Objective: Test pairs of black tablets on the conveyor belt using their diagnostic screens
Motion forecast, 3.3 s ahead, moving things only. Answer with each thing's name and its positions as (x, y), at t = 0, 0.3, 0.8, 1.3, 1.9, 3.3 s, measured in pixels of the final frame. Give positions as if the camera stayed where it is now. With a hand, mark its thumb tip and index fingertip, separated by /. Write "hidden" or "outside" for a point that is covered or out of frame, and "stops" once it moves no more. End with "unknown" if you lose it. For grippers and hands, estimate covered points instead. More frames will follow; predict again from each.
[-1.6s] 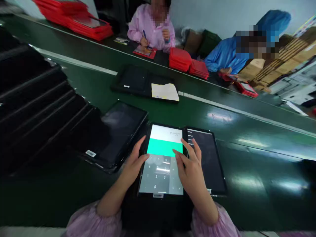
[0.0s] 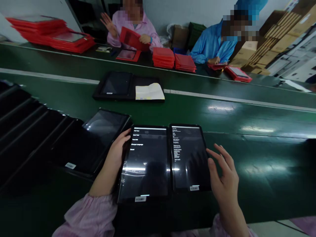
right hand: (211, 158)/(205, 150) (190, 162)/(183, 155) (185, 162)/(181, 160) (191, 142)/(189, 135) (198, 145)/(194, 138) (205, 148)/(203, 146)

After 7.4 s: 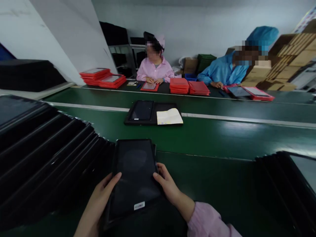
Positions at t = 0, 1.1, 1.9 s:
black tablet: (134, 176) (195, 201) (193, 199)
left hand: (117, 170)/(113, 172) (156, 151)/(156, 145) (125, 155)/(122, 150)
right hand: (151, 173)/(153, 166) (207, 179)/(208, 166) (212, 206)/(209, 187)

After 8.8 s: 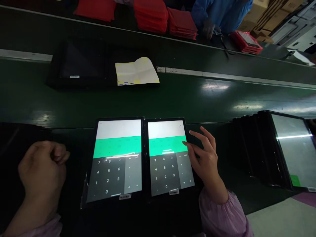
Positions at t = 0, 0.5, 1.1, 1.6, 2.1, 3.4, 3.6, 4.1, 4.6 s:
black tablet: (117, 159) (117, 159) (117, 159) (116, 159) (121, 156) (121, 155) (122, 155) (119, 158) (119, 159)
right hand: (187, 144)/(178, 144) (166, 160)/(161, 163) (187, 143)/(179, 145) (181, 145)/(174, 145) (126, 151)/(125, 148) (126, 151)/(124, 146) (131, 148)/(131, 146) (165, 141)/(160, 134) (186, 140)/(177, 133)

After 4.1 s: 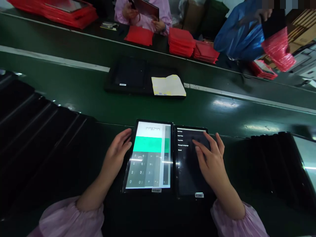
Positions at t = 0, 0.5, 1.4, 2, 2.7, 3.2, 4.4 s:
left hand: (131, 140)/(129, 130) (140, 130)/(137, 118) (138, 129)/(137, 120) (137, 132)/(136, 119) (137, 128)/(135, 117) (139, 126)/(135, 117) (131, 140)/(130, 133)
right hand: (197, 146)/(189, 140) (215, 148)/(207, 141) (191, 162)/(184, 156) (211, 151)/(201, 148) (200, 144)/(194, 138) (207, 148)/(198, 145) (217, 155)/(212, 145)

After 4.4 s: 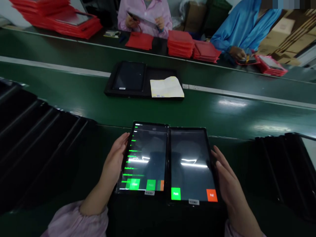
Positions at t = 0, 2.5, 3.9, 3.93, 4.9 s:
black tablet: (144, 158) hidden (265, 167) stops
black tablet: hidden hidden (141, 176) (145, 177) (160, 173)
black tablet: hidden hidden (101, 174) (109, 174) hidden

